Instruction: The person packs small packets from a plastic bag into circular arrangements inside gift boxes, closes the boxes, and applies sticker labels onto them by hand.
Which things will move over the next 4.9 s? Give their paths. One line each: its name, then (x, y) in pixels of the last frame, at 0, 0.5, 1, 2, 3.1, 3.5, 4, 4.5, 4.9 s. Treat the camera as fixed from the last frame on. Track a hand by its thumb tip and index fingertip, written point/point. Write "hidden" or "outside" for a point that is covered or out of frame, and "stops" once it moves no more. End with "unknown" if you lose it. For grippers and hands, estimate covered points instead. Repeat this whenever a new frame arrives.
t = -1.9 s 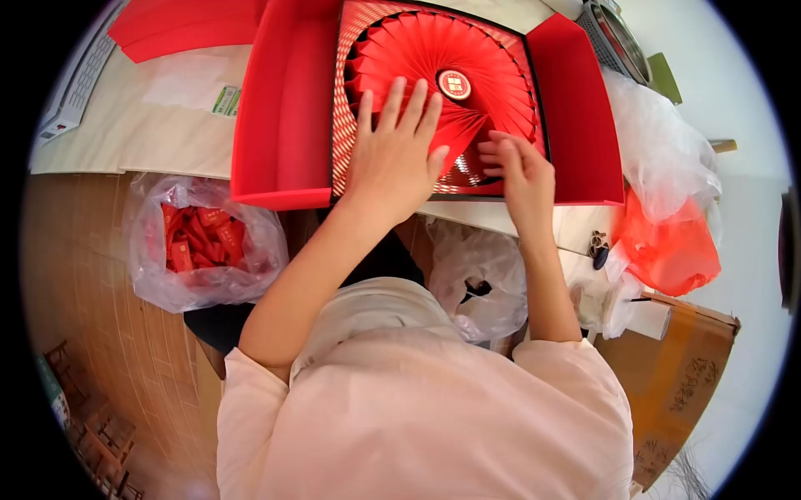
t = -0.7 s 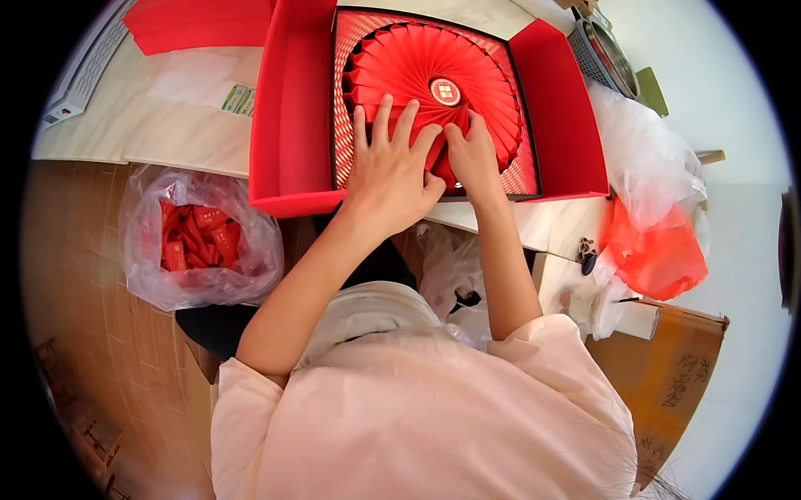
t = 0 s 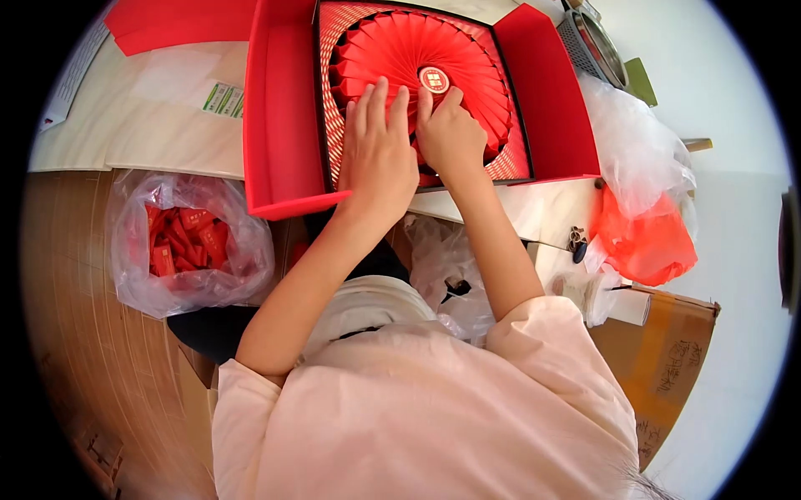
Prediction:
left hand: (402, 140)/(401, 90) (410, 172)/(393, 123) (418, 205)/(426, 143) (338, 273)/(351, 264) (193, 265)/(165, 276) (181, 263)/(183, 270) (174, 267)/(183, 270) (173, 274)/(184, 279) (179, 269)/(186, 269)
right hand: (425, 97)/(451, 107) (428, 140)/(449, 129) (439, 131)/(461, 123) (467, 135)/(463, 132) (178, 263)/(180, 254) (197, 232)/(183, 209) (188, 240)/(191, 233) (193, 227)/(192, 220) (183, 252)/(184, 240)

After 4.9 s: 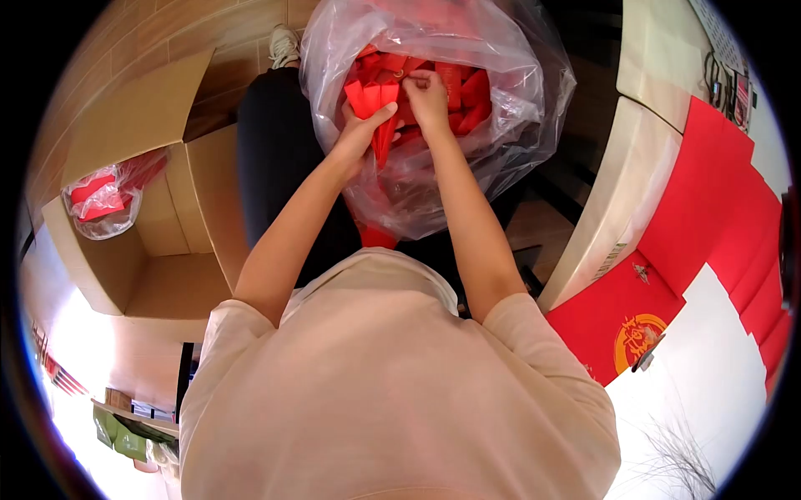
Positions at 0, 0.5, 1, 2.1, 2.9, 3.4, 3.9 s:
bunch of red tea packets: (374, 107) (383, 105) (410, 179) (428, 385) (545, 405) (551, 388) (552, 385)
left hand: (392, 104)/(381, 98) (403, 104)/(378, 91) (405, 153)/(432, 158) (426, 402)/(430, 355) (573, 369)/(571, 368) (570, 356)/(571, 353) (571, 370)/(581, 372)
right hand: (398, 80)/(410, 74) (458, 95)/(465, 95) (509, 239)/(519, 239) (416, 395)/(452, 383) (541, 413)/(544, 406) (548, 395)/(547, 393) (573, 411)/(567, 407)

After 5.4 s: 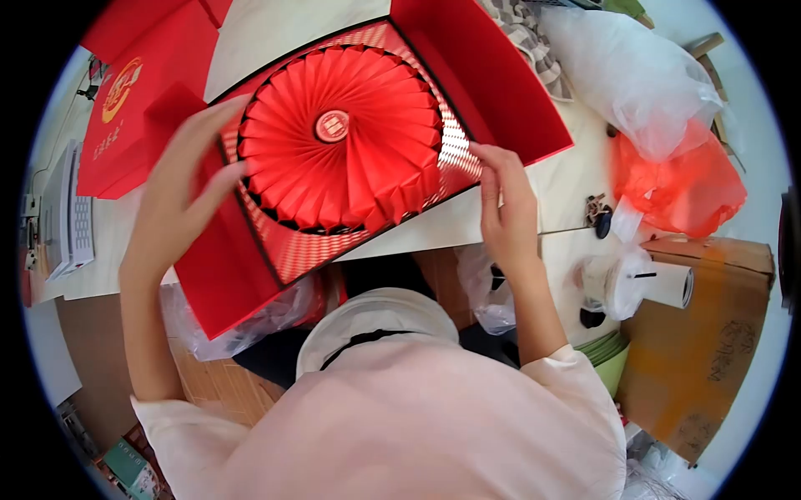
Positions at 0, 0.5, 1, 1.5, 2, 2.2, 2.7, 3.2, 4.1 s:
bunch of red tea packets: (390, 175) (390, 175) (390, 175) (390, 175) (372, 183) (376, 177) (378, 179) (392, 166) (379, 172)
left hand: (238, 166)/(238, 102) (181, 320)/(177, 307) (195, 299)/(192, 289) (116, 358)/(108, 344) (348, 207)/(338, 171) (349, 211)/(340, 174) (349, 214)/(342, 161) (394, 208)/(378, 139) (377, 163)/(363, 119)
right hand: (484, 170)/(479, 148) (441, 146)/(451, 109) (433, 143)/(445, 100) (375, 214)/(390, 128) (362, 220)/(343, 168) (373, 200)/(348, 161) (398, 197)/(402, 119) (407, 195)/(420, 137) (404, 194)/(380, 145)

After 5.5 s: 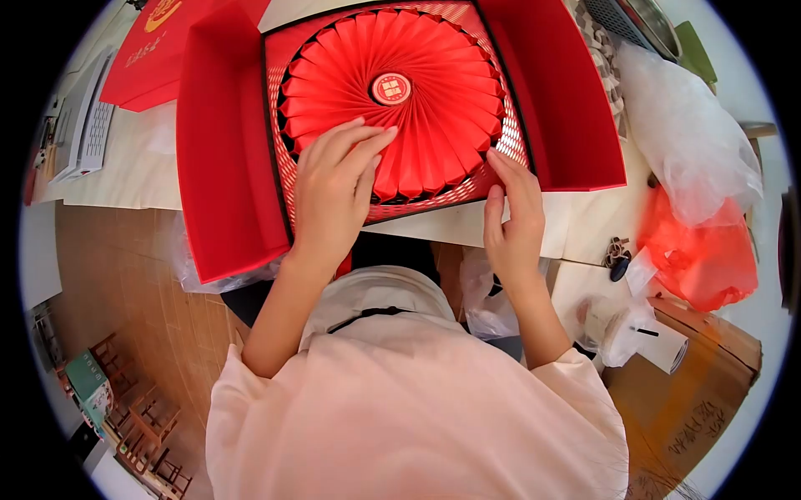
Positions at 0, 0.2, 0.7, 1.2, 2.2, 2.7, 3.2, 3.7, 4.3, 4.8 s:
ring of red tea packets: (392, 100) (393, 100) (393, 100) (396, 99) (390, 95) (390, 96) (387, 96) (381, 98) (377, 99) (374, 101)
left hand: (375, 162)/(390, 134) (380, 175)/(381, 145) (385, 173)/(388, 144) (383, 171)/(387, 141) (379, 173)/(384, 143) (378, 173)/(385, 145) (376, 173)/(380, 146) (376, 175)/(380, 145) (390, 177)/(394, 139) (407, 187)/(406, 165)
right hand: (489, 192)/(488, 157) (488, 194)/(485, 164) (418, 210)/(429, 171) (406, 216)/(418, 175) (483, 121)/(496, 68) (450, 78)/(437, 36) (413, 48)/(416, 45) (382, 46)/(375, 45) (320, 75)/(345, 25) (324, 69)/(311, 69)

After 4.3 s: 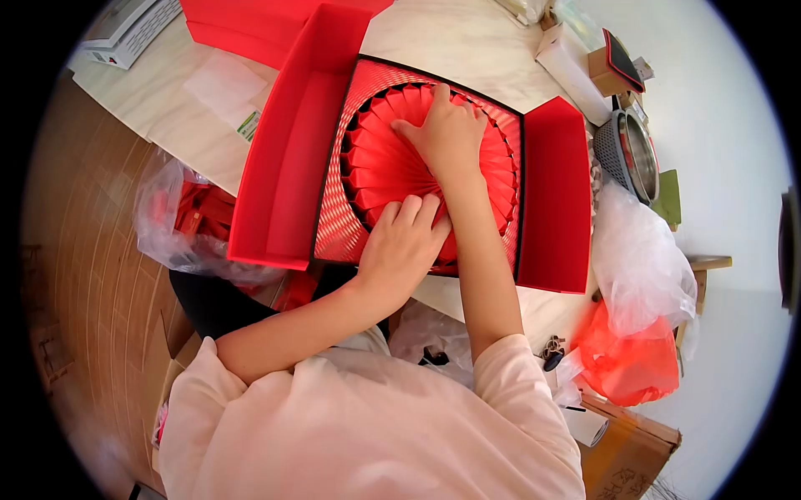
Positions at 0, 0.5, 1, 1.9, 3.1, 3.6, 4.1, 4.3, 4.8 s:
left hand: (425, 237)/(442, 209) (430, 250)/(439, 233) (433, 248)/(438, 233) (420, 228)/(439, 235) (434, 256)/(443, 239) (429, 295)/(438, 283) (351, 279)/(383, 268) (325, 178)/(351, 148) (325, 121)/(349, 103)
right hand: (396, 124)/(437, 95) (402, 121)/(394, 115) (384, 173)/(395, 127) stops

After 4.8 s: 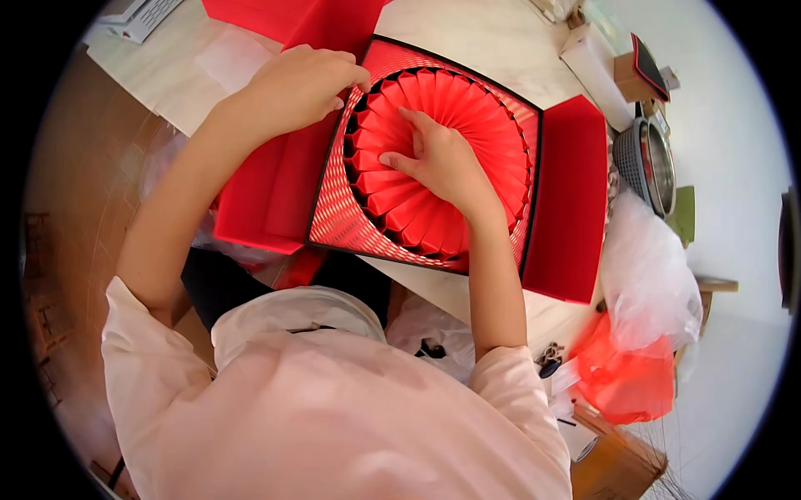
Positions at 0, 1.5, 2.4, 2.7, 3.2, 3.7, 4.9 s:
red gift box with two flaps: (432, 160) (432, 160) (432, 160) (432, 160) (434, 170) (436, 171) outside
left hand: (330, 100)/(357, 83) (340, 97)/(366, 98) (350, 106)/(362, 111) (274, 11)/outside (304, 136)/(309, 106) (317, 169)/(315, 137) (135, 134)/(133, 97)
right hand: (387, 162)/(407, 113) (386, 162)/(406, 113) (389, 138)/(406, 115) (587, 209)/(599, 192) (560, 236)/(551, 222) (537, 233)/(527, 223) outside

